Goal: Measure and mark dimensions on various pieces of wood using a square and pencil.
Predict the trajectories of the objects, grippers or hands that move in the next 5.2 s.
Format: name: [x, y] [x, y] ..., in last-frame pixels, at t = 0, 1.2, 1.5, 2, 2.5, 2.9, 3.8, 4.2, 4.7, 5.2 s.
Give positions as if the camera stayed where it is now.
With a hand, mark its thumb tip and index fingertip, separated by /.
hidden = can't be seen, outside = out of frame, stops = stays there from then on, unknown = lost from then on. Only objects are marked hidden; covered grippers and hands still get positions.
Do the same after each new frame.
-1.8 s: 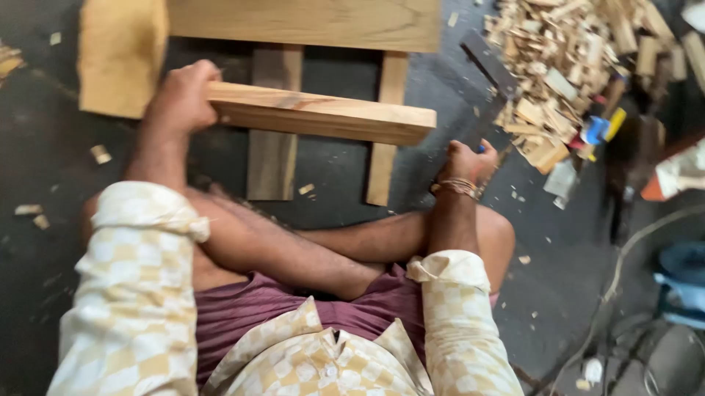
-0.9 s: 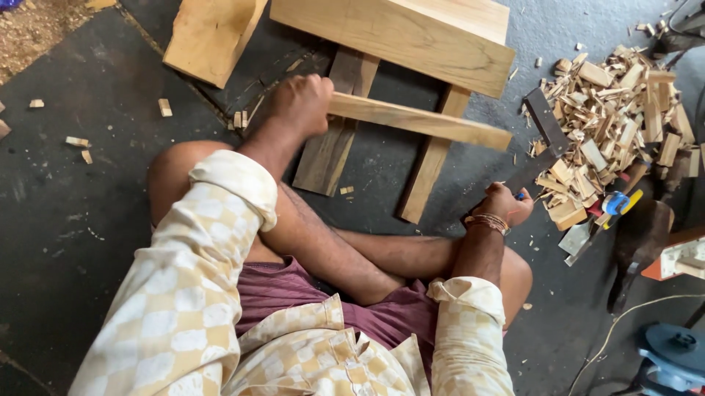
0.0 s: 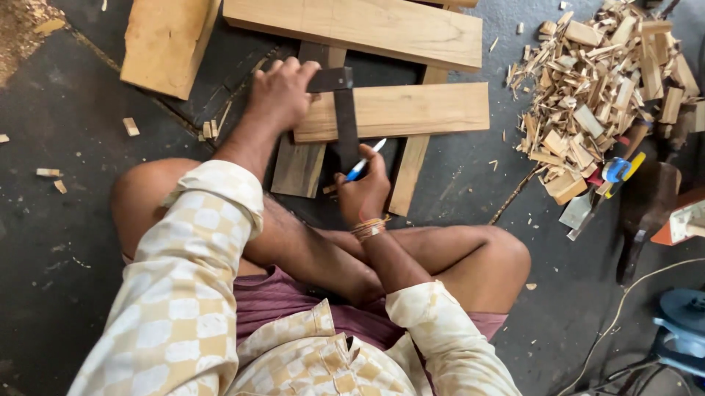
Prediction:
thick wooden plank with a dark-streaked edge: [388, 111] [391, 110] [391, 110] [391, 110] [391, 110] [391, 110] [388, 114] [392, 104] [380, 88] [385, 89]
dark metal try square: [346, 113] [342, 124] [343, 124] [342, 125] [340, 124] [341, 124] [449, 101] [424, 110] [343, 107] [337, 114]
white pen with blue cap: [366, 160] [445, 135] [440, 134] [432, 131] [369, 106] [397, 155] [449, 152] [431, 159] [369, 153] [361, 161]
left hand: [311, 97]/[313, 66] [325, 91]/[314, 66] [325, 91]/[313, 67] [324, 90]/[312, 67] [323, 91]/[309, 67] [323, 89]/[310, 66] [320, 159]/[329, 86] [325, 121]/[318, 111] [321, 127]/[321, 55] [307, 116]/[322, 64]
right hand: [338, 174]/[362, 147] [425, 133]/[447, 121] [423, 131]/[437, 122] [424, 127]/[426, 122] [366, 102]/[364, 91] [394, 147]/[384, 145] [424, 160]/[453, 133] [409, 170]/[434, 139] [353, 176]/[366, 134] [337, 178]/[354, 142]

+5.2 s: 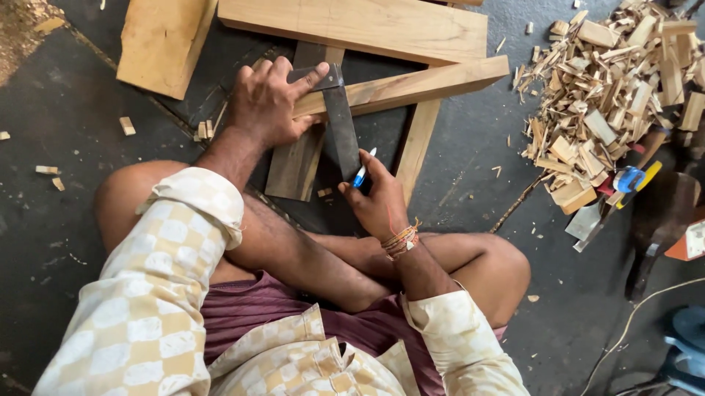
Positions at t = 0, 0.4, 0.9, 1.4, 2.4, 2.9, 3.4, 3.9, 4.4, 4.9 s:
thick wooden plank with a dark-streaked edge: [391, 92] [390, 91] [390, 90] [389, 89] [385, 89] [390, 99] [397, 117] [370, 111] [351, 123] [349, 161]
dark metal try square: [340, 119] [339, 117] [342, 117] [343, 120] [344, 115] [589, 126] [600, 154] [567, 153] [542, 147] [533, 149]
white pen with blue cap: [365, 168] [366, 169] [371, 169] [393, 111] [364, 165] [571, 187] [580, 195] [561, 184] [541, 176] [540, 176]
left hand: [310, 120]/[325, 68] [309, 120]/[326, 68] [309, 119]/[326, 67] [310, 118]/[327, 67] [324, 117]/[323, 51] [333, 135]/[331, 88] [310, 167]/[335, 112] [290, 150]/[318, 118] [332, 149]/[339, 95] [318, 187]/[359, 133]
right hand: [340, 185]/[358, 148] [344, 186]/[359, 149] [346, 184]/[365, 152] [393, 107]/[386, 95] [339, 187]/[366, 145] [531, 185]/[556, 166] [541, 181]/[558, 186] [528, 181]/[545, 175] [513, 175]/[524, 173] [525, 167]/[544, 170]

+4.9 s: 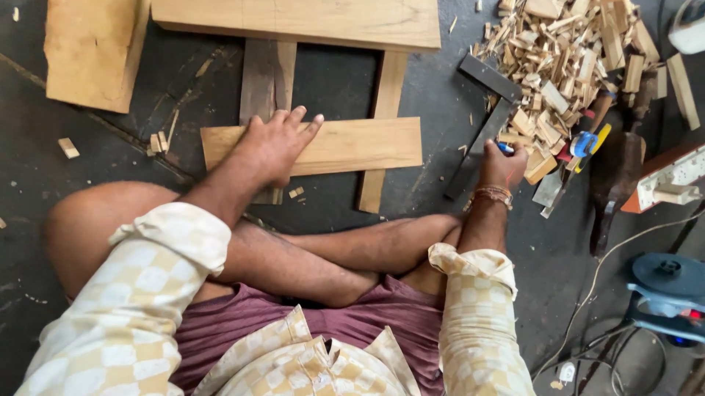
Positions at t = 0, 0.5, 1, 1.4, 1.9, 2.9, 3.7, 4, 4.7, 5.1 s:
thick wooden plank with a dark-streaked edge: [313, 147] [315, 145] [315, 145] [315, 145] [315, 145] [315, 145] [315, 145] [315, 145] [296, 136] outside
white pen with blue cap: [503, 147] [515, 137] [447, 142] [333, 145] [336, 139] [340, 139] [371, 128] [373, 124] [414, 128] [411, 121]
left hand: [281, 177]/[318, 116] [231, 106]/[211, 98] [253, 129]/[231, 114] [254, 129]/[229, 119] [265, 124]/[244, 104] [266, 126]/[250, 100] [270, 129]/[255, 106] [297, 186]/[320, 103] [289, 161]/[302, 111] [26, 44]/outside
right hand: [489, 140]/[507, 141] [526, 124]/[509, 127] [438, 125]/[435, 121] [312, 140]/[311, 130] [314, 133]/[313, 129] [321, 134]/[318, 128] [349, 113]/[348, 109] [363, 103]/[360, 90] [405, 108]/[411, 97] [400, 105]/[412, 94]

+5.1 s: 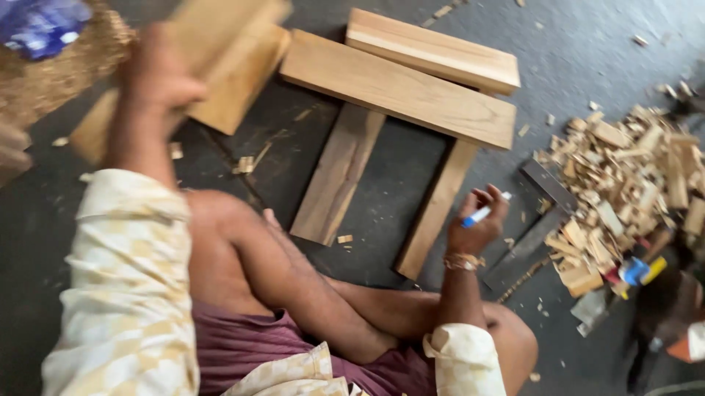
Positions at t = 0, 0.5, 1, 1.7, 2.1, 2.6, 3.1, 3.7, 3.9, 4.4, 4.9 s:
thick wooden plank with a dark-streaked edge: [176, 72] [150, 104] [168, 127] stops
pale wooden plank with striped grain: [433, 51] [433, 51] [429, 49] [395, 197] [385, 196] [385, 206] [379, 200] [361, 179] [361, 181] [349, 177] [349, 177]
dark metal try square: [543, 228] [543, 228] [543, 228] [543, 228] [543, 228] [552, 224] [550, 222] [468, 196] [424, 200] [409, 194] [410, 194]
white pen with blue cap: [485, 211] [474, 202] [468, 197] [455, 223] [536, 228] [530, 241] [532, 246] [456, 244] [425, 240] [449, 226] [468, 222]
left hand: [201, 90]/[167, 40] [196, 87]/[158, 49] [428, 67]/[442, 15] [380, 205]/[393, 177] [340, 202]/[364, 146] [384, 201]/[389, 184] [374, 219]/[410, 176] [399, 175]/[412, 135] [393, 173]/[404, 138] [391, 164]/[392, 139] [395, 162]/[396, 141]
right hand: [477, 195]/[490, 188] [463, 186]/[478, 178] [457, 181]/[471, 171] [445, 204]/[453, 193] [525, 207]/[529, 198] [520, 229]/[542, 237] [540, 242]/[543, 253] [443, 245]/[468, 227] [409, 240]/[435, 219] [431, 221]/[456, 208] [465, 207]/[468, 200]

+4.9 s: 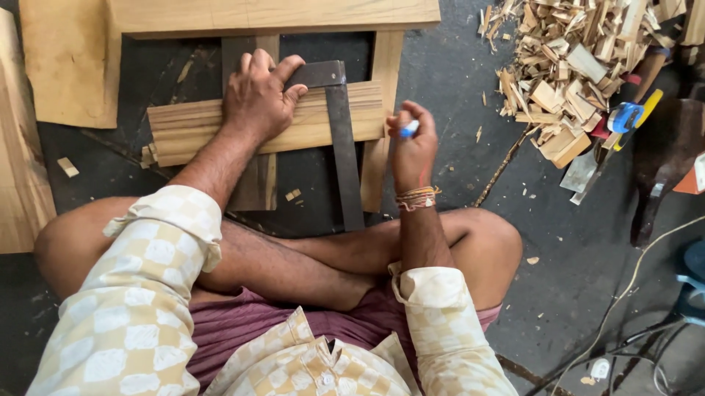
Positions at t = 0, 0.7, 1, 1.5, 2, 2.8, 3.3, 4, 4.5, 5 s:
pale wooden plank with striped grain: [268, 123] [268, 123] [268, 123] [268, 123] [268, 123] [268, 123] [268, 123] [268, 123] [274, 106] [283, 120]
dark metal try square: [339, 119] [341, 118] [341, 120] [341, 118] [335, 119] [334, 118] [334, 117] [380, 86] [420, 88] [411, 98]
white pen with blue cap: [409, 129] [376, 110] [383, 140] [379, 122] [395, 121] [405, 113] [372, 155] [392, 133] [423, 142] [415, 150]
left hand: [306, 89]/[299, 61] [305, 88]/[299, 61] [305, 90]/[300, 62] [303, 89]/[297, 62] [306, 92]/[289, 66] [304, 90]/[289, 65] [303, 89]/[289, 64] [295, 67]/[274, 32] [313, 104]/[305, 84] [317, 136]/[325, 124]
right hand: [400, 113]/[403, 103] [366, 98]/[363, 84] [361, 125]/[360, 123] [357, 109]/[359, 100] [382, 103]/[382, 86] [396, 99]/[388, 91] [363, 148]/[358, 149] [382, 138]/[396, 108] [404, 154]/[433, 117] [397, 162]/[423, 127]

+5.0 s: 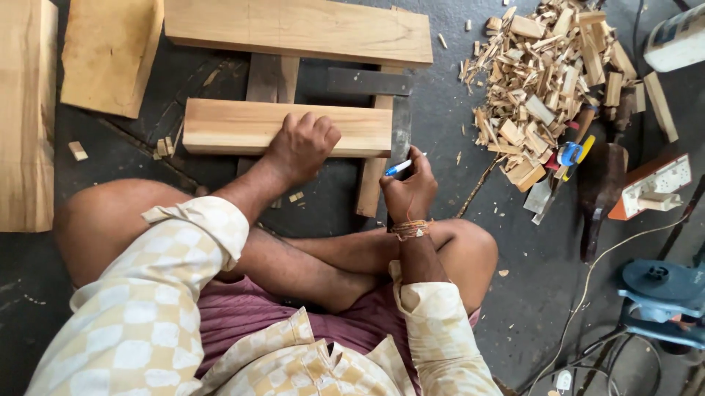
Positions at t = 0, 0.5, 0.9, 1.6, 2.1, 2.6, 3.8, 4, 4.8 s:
pale wooden plank with striped grain: [289, 129] [282, 126] [280, 125] [287, 121] [287, 123] [287, 141] [289, 167] [292, 164] [298, 152]
dark metal try square: [401, 121] [389, 123] [355, 131] [356, 132] [358, 132] [361, 160] [353, 163] [355, 161] [354, 148]
white pen with blue cap: [403, 165] [394, 167] [369, 176] [393, 120] [378, 166] [414, 162] [397, 161] [403, 159] [390, 144]
left hand: [317, 146]/[326, 136] [328, 134]/[330, 96] [325, 133]/[327, 83] [323, 130]/[325, 82] [326, 133]/[328, 84] [326, 135]/[329, 108] [318, 157]/[325, 113] [320, 151]/[325, 112] [325, 135]/[328, 109]
right hand: [388, 174]/[411, 145] [381, 172]/[403, 144] [351, 179]/[371, 154] [383, 111]/[385, 97] [364, 151]/[365, 144] [402, 141]/[409, 137] [377, 156]/[386, 144] [378, 155]/[387, 136] [369, 147]/[386, 123]

